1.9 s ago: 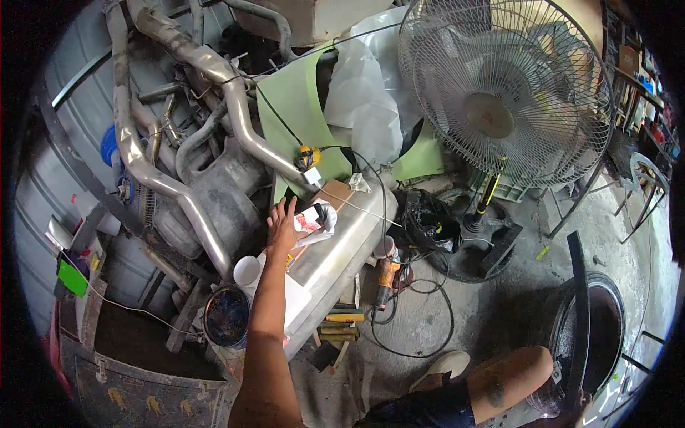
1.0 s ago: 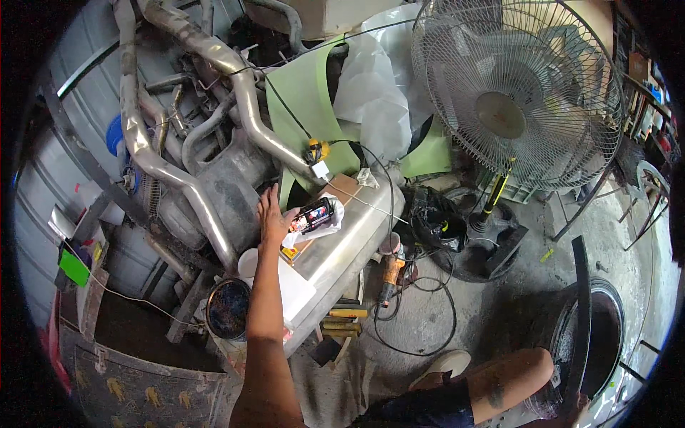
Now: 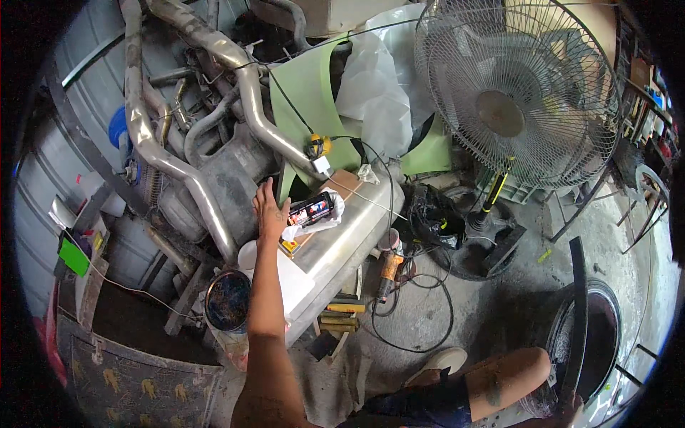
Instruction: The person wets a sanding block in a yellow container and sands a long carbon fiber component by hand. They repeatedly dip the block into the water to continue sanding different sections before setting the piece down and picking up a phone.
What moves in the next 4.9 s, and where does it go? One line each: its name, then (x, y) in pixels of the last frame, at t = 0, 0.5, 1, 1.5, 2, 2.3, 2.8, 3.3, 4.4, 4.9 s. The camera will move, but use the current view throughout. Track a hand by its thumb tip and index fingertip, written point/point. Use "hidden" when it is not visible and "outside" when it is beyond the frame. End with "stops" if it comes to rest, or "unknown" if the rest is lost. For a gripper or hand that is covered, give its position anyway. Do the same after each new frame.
long black carbon fiber component: (574, 372) (574, 371) (573, 373) (573, 372) (573, 374) (575, 374) (572, 368) (570, 380) outside (560, 426)
right hand: (566, 402)/(572, 398) (570, 397)/(571, 393) (569, 398)/(570, 396) (566, 400)/(569, 399) (563, 402)/(567, 402) (563, 405)/(567, 402) (565, 399)/(569, 394) (563, 409)/(561, 410) unknown

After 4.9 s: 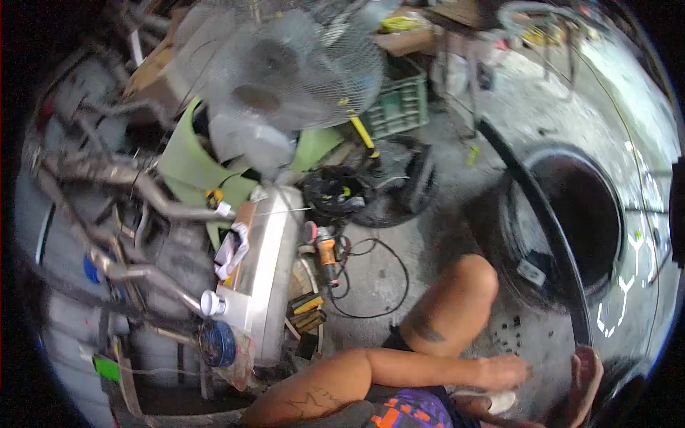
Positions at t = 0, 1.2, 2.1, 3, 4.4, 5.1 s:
long black carbon fiber component: (580, 321) (574, 293) stops
small dark sanding block: hidden (564, 300) (580, 307) (579, 314) (582, 321) (576, 326)
dark sandpaper sheet: hidden (551, 323) (571, 326) (570, 333) (590, 334) (572, 337)
left hand: (509, 385)/(511, 380) (560, 311)/(567, 290) (587, 296)/(584, 312) (586, 299)/(587, 317) (587, 312)/(582, 316) (578, 348)/(583, 331)
right hand: (576, 359)/(581, 356) (566, 329)/(577, 307) (584, 315)/(590, 300) (584, 323)/(586, 308) (581, 328)/(588, 319) (571, 343)/(591, 322)

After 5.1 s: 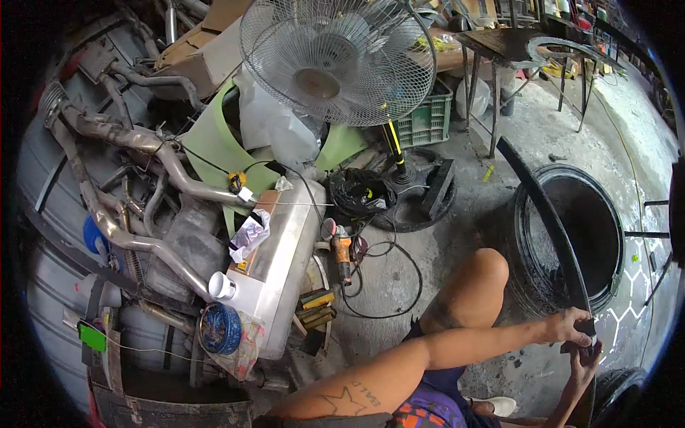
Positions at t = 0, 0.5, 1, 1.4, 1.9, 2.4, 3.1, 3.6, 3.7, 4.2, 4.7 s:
long black carbon fiber component: (581, 304) (581, 304) (581, 304) (581, 304) (581, 304) (591, 361) (575, 328) (575, 334) (577, 343) (577, 324) (577, 314)
small dark sanding block: (584, 326) (580, 323) (558, 303) (554, 324) (541, 407) (551, 399) (569, 248) (583, 353) (575, 274) (567, 252) (564, 239)
dark sandpaper sheet: (576, 348) (578, 349) outside outside outside hidden hidden hidden hidden hidden hidden
left hand: (587, 345)/(590, 333) (590, 334)/(588, 327) (556, 305)/(560, 299) (554, 324)/(556, 321) (548, 406)/(543, 411) (565, 390)/(559, 398) (581, 255)/(570, 245) (588, 353)/(588, 346) (586, 285)/(580, 279) (579, 266)/(574, 263) (578, 251)/(572, 247)
right hand: (576, 350)/(594, 332) (587, 359)/(599, 345) outside outside outside (580, 414)/(596, 412) (570, 391)/(584, 383) (566, 402)/(580, 397) stops

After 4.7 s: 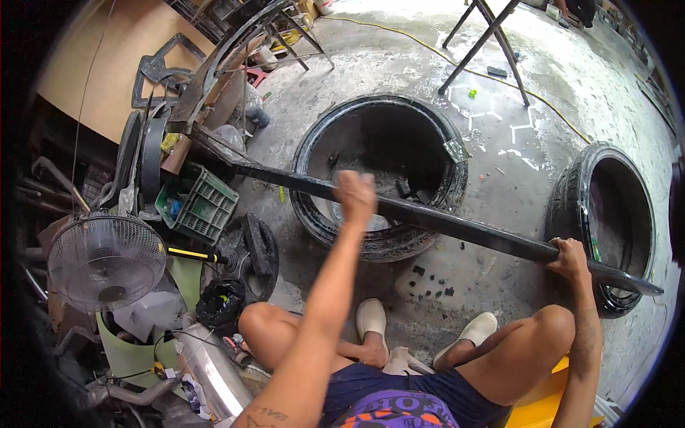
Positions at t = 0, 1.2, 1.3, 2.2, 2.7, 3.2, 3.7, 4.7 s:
long black carbon fiber component: (439, 221) (451, 236) (448, 236) (435, 229) (431, 215) (398, 199) (401, 190) (465, 239)
small dark sanding block: (358, 186) (493, 255) (486, 254) (461, 246) (448, 235) (411, 216) (407, 213) (413, 238)
left hand: (382, 178)/(373, 181) (465, 235)/(455, 231) (470, 238)/(461, 234) (476, 245)/(469, 238) (464, 236)/(453, 222) (427, 214)/(417, 206) (420, 209)/(404, 200) (433, 235)/(428, 231)
right hand: (544, 265)/(553, 247) (544, 276)/(545, 250) (542, 276)/(543, 251) (553, 277)/(550, 257) (552, 264)/(553, 241) (457, 237)/(459, 212) (395, 215)/(394, 193) (552, 279)/(551, 257)

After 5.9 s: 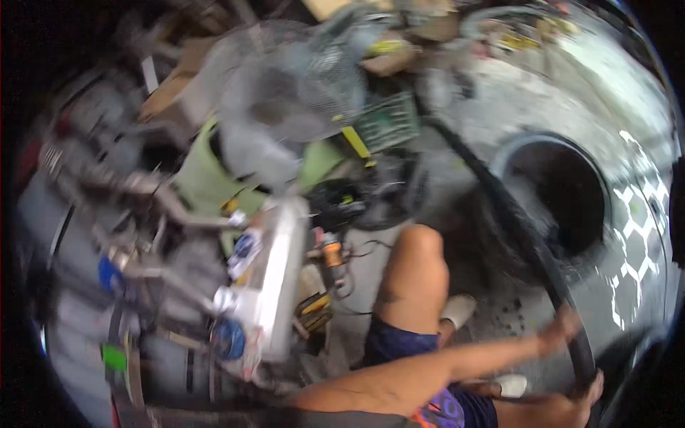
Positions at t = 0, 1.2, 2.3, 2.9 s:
long black carbon fiber component: (554, 284) (561, 277) (566, 291) (569, 307)
small dark sanding block: (567, 323) (563, 277) (553, 226) (560, 245)
left hand: (568, 322)/(572, 314) (571, 286)/(574, 276) (560, 232)/(559, 220) (567, 261)/(567, 253)

